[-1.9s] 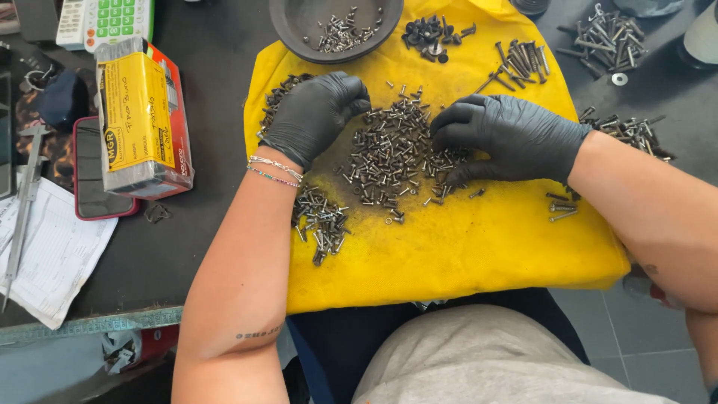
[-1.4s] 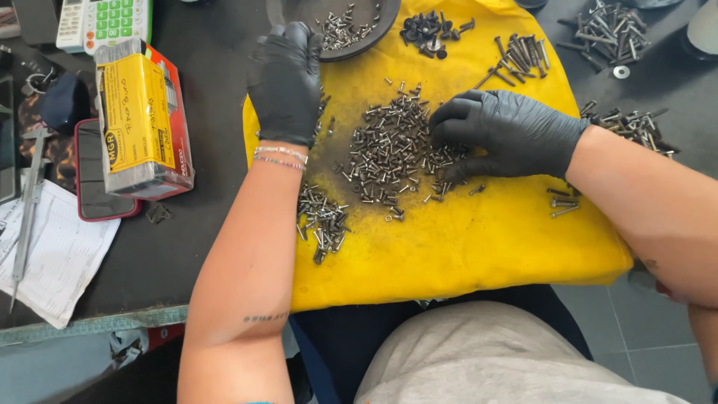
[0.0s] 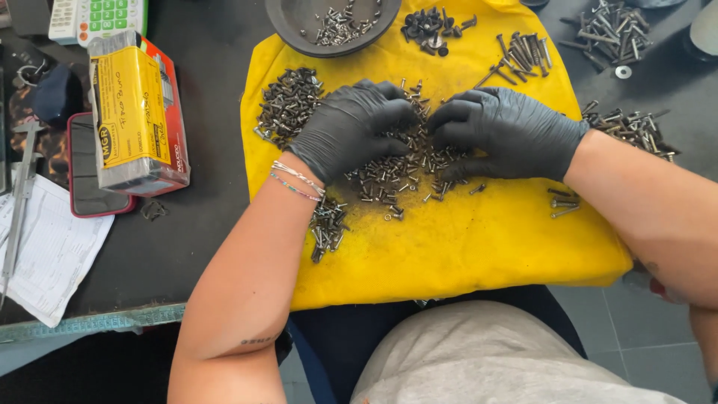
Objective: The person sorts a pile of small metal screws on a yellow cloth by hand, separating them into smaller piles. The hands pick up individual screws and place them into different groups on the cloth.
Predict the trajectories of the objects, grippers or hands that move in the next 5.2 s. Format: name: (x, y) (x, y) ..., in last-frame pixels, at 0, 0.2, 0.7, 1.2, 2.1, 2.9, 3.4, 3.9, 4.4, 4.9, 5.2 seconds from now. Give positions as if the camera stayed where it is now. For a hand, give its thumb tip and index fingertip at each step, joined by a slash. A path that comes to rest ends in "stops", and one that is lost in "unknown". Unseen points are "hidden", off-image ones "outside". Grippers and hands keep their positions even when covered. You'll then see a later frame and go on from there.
left hand: (406, 152)/(412, 125) (396, 116)/(400, 97) (387, 141)/(386, 142) (390, 126)/(390, 124) (357, 159)/(367, 148) (380, 147)/(368, 145) (340, 156)/(348, 147) (351, 143)/(351, 138) (368, 151)/(367, 147) (418, 162)/(414, 145) (420, 157)/(412, 141)
right hand: (445, 179)/(434, 144) (441, 195)/(409, 156) (442, 191)/(420, 157) (442, 191)/(421, 156) (444, 188)/(421, 156) (442, 198)/(419, 160) (441, 198)/(418, 158) (443, 195)/(419, 159) (448, 183)/(427, 154) (456, 162)/(455, 133) (446, 155)/(440, 138)

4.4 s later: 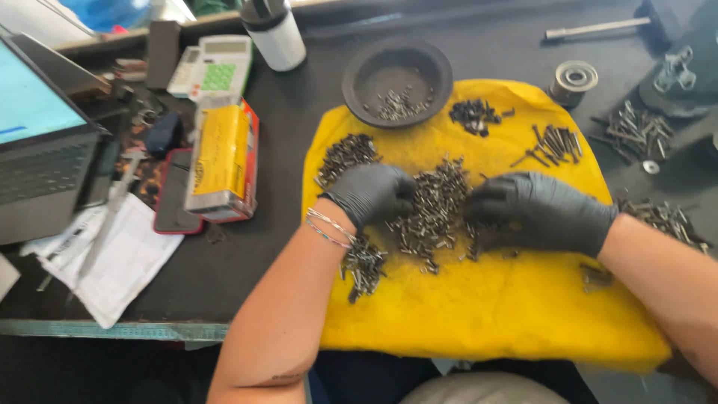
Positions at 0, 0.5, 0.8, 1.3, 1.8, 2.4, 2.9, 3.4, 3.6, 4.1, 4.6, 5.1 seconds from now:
left hand: (407, 210)/(406, 205) (452, 225)/(450, 209) (454, 221)/(449, 206) (464, 222)/(458, 213) (442, 191)/(437, 183) (452, 202)/(456, 189) (461, 227)/(467, 215) (450, 199)/(455, 196) (443, 203)/(456, 201) (449, 223)/(454, 211) (446, 221)/(449, 215) (472, 221)/(461, 209)
right hand: (478, 247)/(461, 219) (487, 230)/(488, 203) (478, 222)/(474, 207) (480, 223)/(483, 206) (499, 201)/(502, 185) (499, 200)/(491, 192) (494, 213)/(497, 200) (479, 228)/(478, 215) (479, 227)/(482, 215) (481, 225)/(478, 216) (480, 224)/(477, 215) (482, 225)/(479, 210)

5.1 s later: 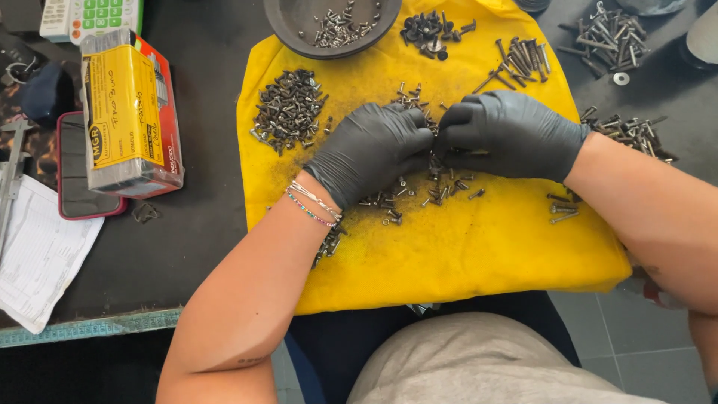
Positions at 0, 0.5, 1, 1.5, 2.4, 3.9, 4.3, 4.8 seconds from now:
pinch of small screws: hidden hidden (397, 88) (398, 114) (373, 103) (388, 102) (390, 96) (358, 51)
left hand: (435, 161)/(423, 149) (403, 155)/(396, 140) (389, 95)/(385, 96) (396, 124)/(387, 126) (361, 113)/(356, 113) (385, 118)/(385, 110) (386, 100)/(389, 100) (352, 63)/(360, 53)
right hand: (447, 164)/(443, 148) (433, 209)/(416, 175) (447, 182)/(424, 158) (444, 177)/(422, 149) stops

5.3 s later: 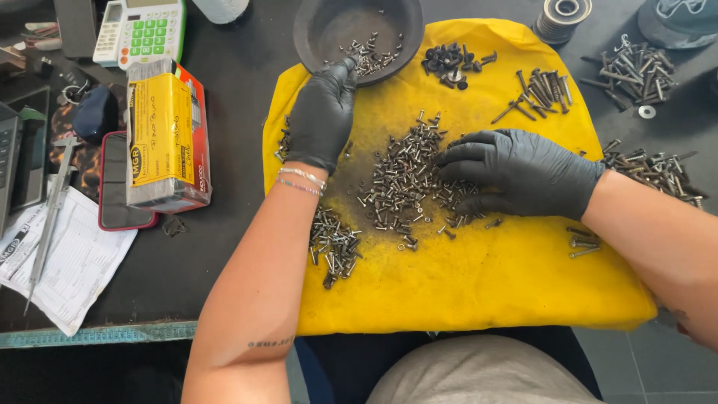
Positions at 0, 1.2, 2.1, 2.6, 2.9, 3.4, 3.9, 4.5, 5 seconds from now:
small dark screw: (494, 223) (494, 223) (494, 223) (494, 223) (494, 223) (489, 225) (477, 177) hidden hidden
left hand: (355, 74)/(356, 59) (383, 147)/(386, 140) (456, 148)/(467, 141) (455, 194)/(460, 173) (434, 179)/(430, 169) (462, 205)/(441, 195) (474, 196)/(484, 172) (350, 66)/(352, 55) (354, 79)/(357, 64)
right hand: (460, 212)/(436, 176) (462, 167)/(460, 145) (465, 147)/(476, 137) (500, 144)/(492, 134) (502, 172)/(493, 160) (504, 228)/(487, 224) (482, 182)/(481, 171) (498, 215)/(486, 206) (498, 174)/(484, 164)

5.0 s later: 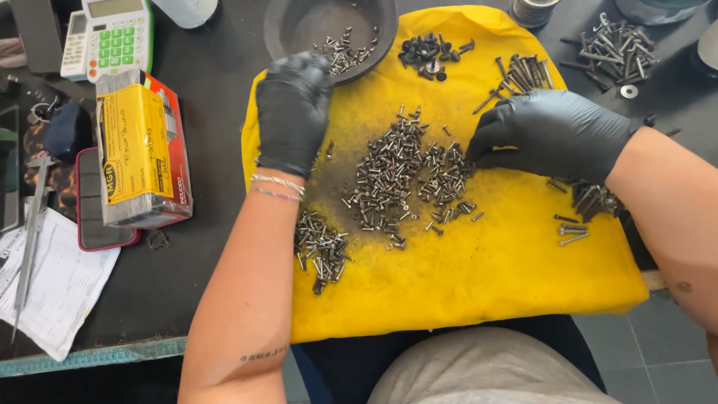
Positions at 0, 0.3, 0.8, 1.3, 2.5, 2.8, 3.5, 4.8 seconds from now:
left hand: (330, 77)/(331, 62) (439, 192)/(447, 172) (427, 203)/(445, 177) (392, 174)/(399, 173) (382, 156)/(377, 156) (390, 170)/(393, 142) (403, 156)/(401, 146) (395, 135)/(405, 125)
right hand: (483, 164)/(469, 154) (489, 171)/(471, 159) (472, 185)/(451, 169) (452, 212)/(423, 181) (451, 209)/(418, 171) (453, 217)/(428, 186) stops

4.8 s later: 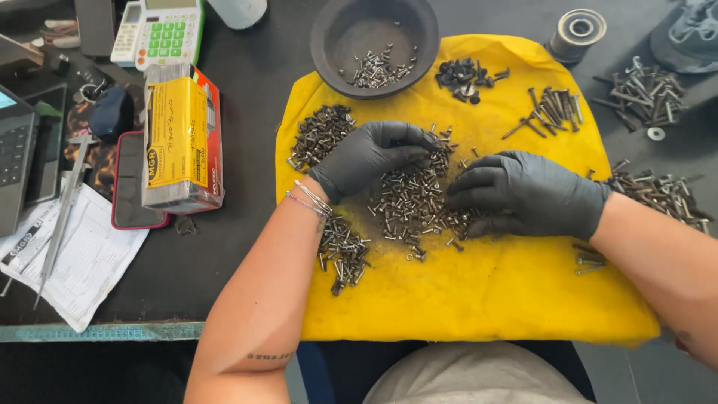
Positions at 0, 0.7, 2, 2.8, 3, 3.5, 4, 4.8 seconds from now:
small metal screw: (435, 147) (414, 119) (369, 126) (336, 121) (337, 113) hidden hidden hidden
left hand: (424, 154)/(435, 145) (410, 127)/(419, 114) (365, 141)/(372, 129) (330, 127)/(333, 119) (333, 115)/(331, 109) (338, 152)/(352, 157) (398, 159)/(403, 144) (415, 132)/(403, 148)

